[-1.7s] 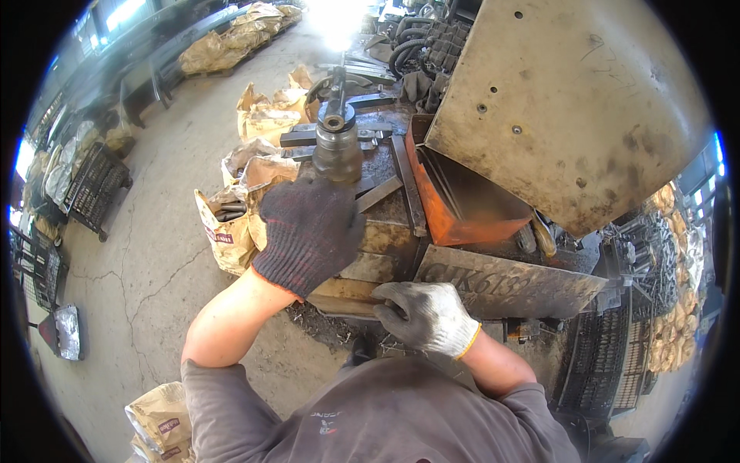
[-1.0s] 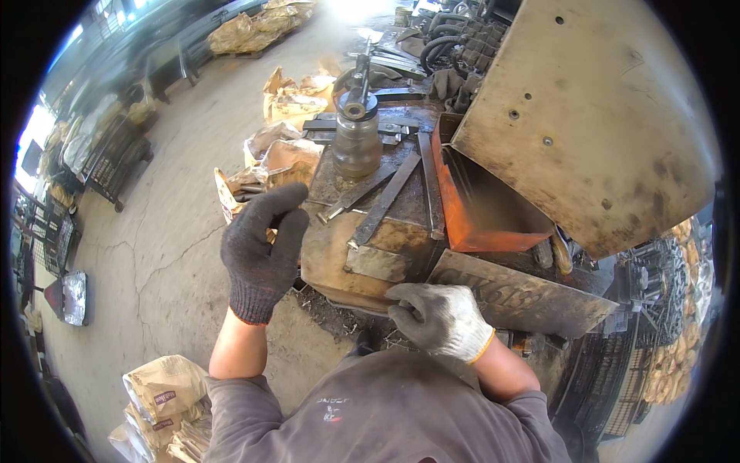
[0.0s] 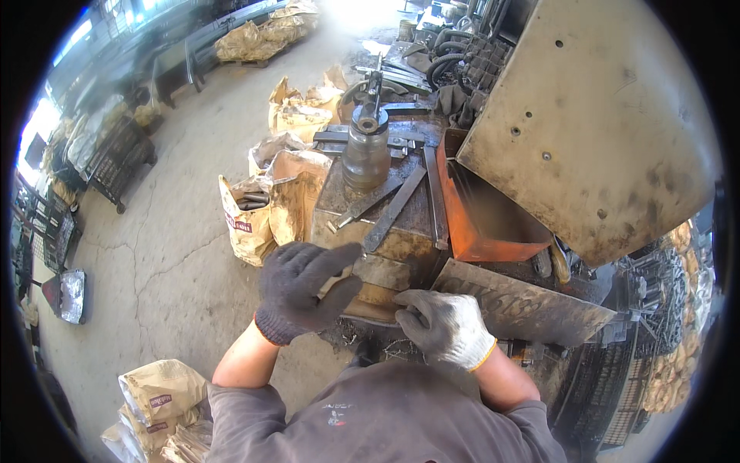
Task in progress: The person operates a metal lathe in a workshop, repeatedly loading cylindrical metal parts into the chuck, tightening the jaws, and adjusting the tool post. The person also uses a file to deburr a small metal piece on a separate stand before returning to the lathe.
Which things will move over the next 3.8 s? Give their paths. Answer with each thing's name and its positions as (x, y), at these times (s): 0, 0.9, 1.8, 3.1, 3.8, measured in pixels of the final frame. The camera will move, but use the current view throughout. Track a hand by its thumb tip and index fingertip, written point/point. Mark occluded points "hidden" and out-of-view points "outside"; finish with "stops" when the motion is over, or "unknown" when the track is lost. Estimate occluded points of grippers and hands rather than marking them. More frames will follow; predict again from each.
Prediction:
square-shank lathe cutting tool: (333, 137) (333, 137) (338, 139) (263, 151) (405, 447)
left hand: (356, 283)/(355, 261) (296, 208)/(292, 195) (321, 134)/(321, 154) (224, 170)/(234, 170) (410, 461)/(406, 450)
right hand: (404, 312)/(405, 304) (413, 310)/(416, 304) (414, 309)/(416, 303) (412, 316)/(414, 310) (410, 461)/(394, 451)

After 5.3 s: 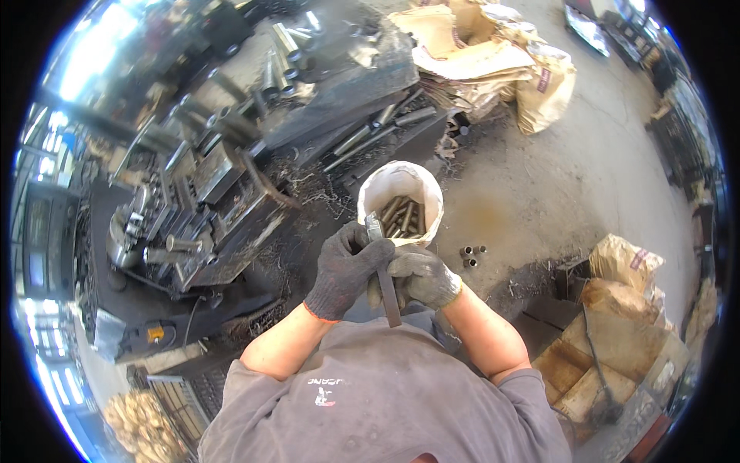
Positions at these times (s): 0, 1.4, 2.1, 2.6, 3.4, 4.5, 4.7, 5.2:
square-shank lathe cutting tool: (384, 272) (197, 284) (176, 253) (174, 249) (174, 235) (186, 141) (186, 146) (172, 201)
left hand: (383, 245)/(377, 245) (202, 289)/(192, 278) (165, 259)/(173, 244) (161, 253)/(171, 238) (168, 237)/(171, 232) (153, 253)/(156, 247) (161, 235)/(164, 226) (169, 213)/(166, 202)
right hand: (391, 274)/(383, 275) (193, 254)/(191, 245) (188, 260)/(202, 266) (186, 257)/(199, 261) (183, 247)/(196, 251) (183, 138)/(192, 138) (182, 149)/(186, 148) (179, 176)/(185, 176)

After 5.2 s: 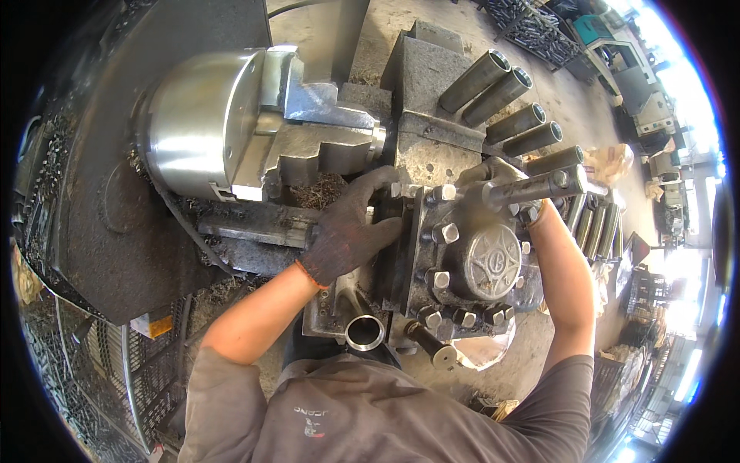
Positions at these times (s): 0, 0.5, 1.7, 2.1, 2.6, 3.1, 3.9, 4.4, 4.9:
T-handle socket wrench: (567, 182) (567, 182) (567, 182) (567, 182) (557, 180) (557, 179) (535, 150) (522, 135) (534, 139)
left hand: (399, 220)/(390, 176) (403, 210)/(415, 190) (403, 211)/(408, 192) (403, 208)/(406, 191) (405, 206)/(410, 185) (396, 207)/(408, 187) (401, 205)/(409, 188) (400, 205)/(412, 189) (402, 198)/(412, 186)
right hand: (468, 196)/(453, 185) (493, 207)/(477, 188) (487, 232)/(481, 207) (597, 225)/(608, 197) (587, 205)/(583, 179) (588, 206)/(585, 177) (459, 271)/(451, 242) (511, 68)/(513, 59) (550, 59)/(562, 103)

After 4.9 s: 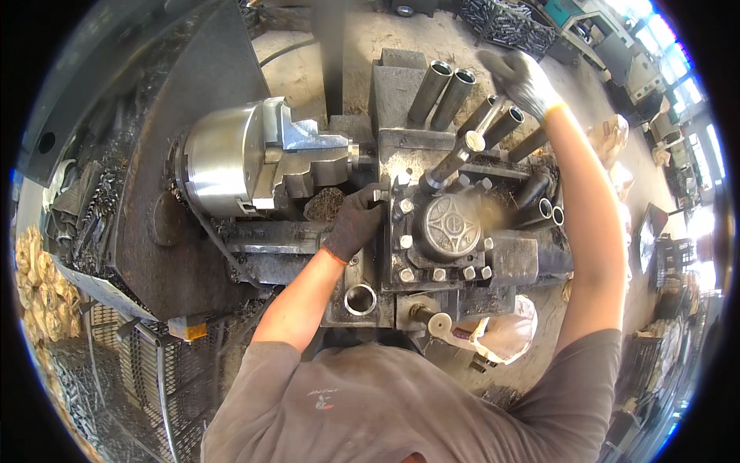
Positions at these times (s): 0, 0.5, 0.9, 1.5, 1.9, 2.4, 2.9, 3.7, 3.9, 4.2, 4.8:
T-handle socket wrench: (483, 125) (488, 129) (486, 130) (484, 127) (466, 138) (431, 146) (462, 275) (386, 91) (362, 80) (396, 87) (435, 93)
left hand: (390, 201)/(397, 189) (343, 258)/(339, 237) (339, 269)/(338, 252) (325, 256)/(329, 240) (325, 256)/(328, 240) (376, 221)/(368, 165) (488, 259)/(488, 202) (462, 112)/(417, 113) (450, 104)/(427, 101) (443, 124)/(441, 105) (421, 120)/(403, 111)
right hand: (477, 54)/(503, 88) (531, 116)/(537, 111) (521, 111)/(533, 113) (543, 150)/(549, 167) (441, 143)/(456, 132) (418, 171)/(429, 130) (530, 224)/(529, 153) (406, 50)/(385, 6) (411, 63)/(398, 21) (428, 65)/(406, 26) (461, 93)/(463, 88)

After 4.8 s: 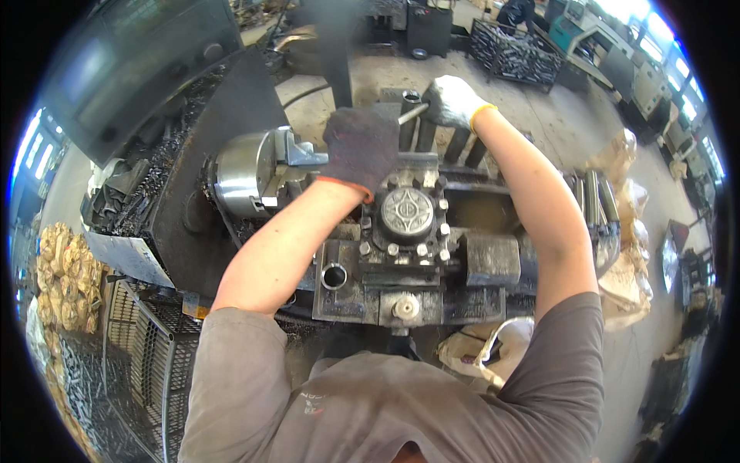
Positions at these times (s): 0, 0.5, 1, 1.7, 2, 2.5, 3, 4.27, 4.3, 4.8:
T-handle socket wrench: (407, 117) (438, 143) (449, 125) (441, 131) (452, 137) (424, 120) (394, 116) (419, 127) (423, 127) (454, 130)
left hand: (386, 135)/(373, 131) (409, 127)/(411, 123) (403, 117)/(404, 118) (424, 123)/(422, 119) (425, 133)/(428, 129) (395, 130)/(383, 124) (390, 137)/(366, 126) (394, 127)/(390, 122) (396, 127)/(392, 122) (416, 130)/(411, 128)
right hand: (428, 114)/(432, 110) (469, 170)/(488, 173) (486, 145)/(498, 146) (490, 154)/(498, 153) (500, 169)/(506, 164) (466, 131)/(471, 129) (414, 112)/(416, 109) (450, 137)/(460, 135) (453, 136)/(462, 135) (471, 143)/(481, 140)

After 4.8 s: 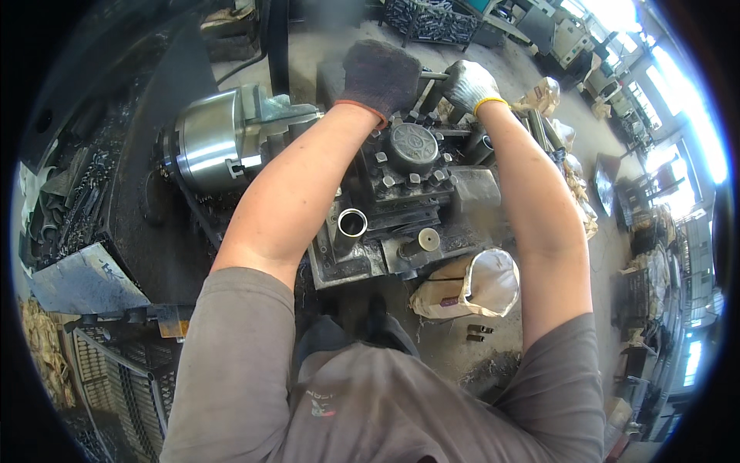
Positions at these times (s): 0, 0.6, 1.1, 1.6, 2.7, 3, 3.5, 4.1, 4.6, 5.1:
T-handle socket wrench: (429, 75) (412, 81) (431, 82) (419, 86) (436, 80) (457, 73) (478, 61) (461, 79) (485, 60) (414, 82)
left hand: (401, 74)/(392, 74) (391, 73)/(383, 72) (420, 71)/(414, 66) (402, 75)/(400, 68) (312, 296)/(305, 278) (257, 378)/(254, 376) (301, 422)/(300, 419) (272, 360)/(269, 357) (287, 417)/(285, 416) (265, 359)/(262, 357)
right hand: (441, 87)/(447, 85) (440, 95)/(450, 95) (462, 109)/(462, 107) (455, 113)/(455, 110) (476, 115)/(487, 118) (491, 105)/(503, 108) (507, 97)/(518, 97) (497, 115)/(507, 117) (510, 107)/(522, 104) (409, 85)/(420, 87)

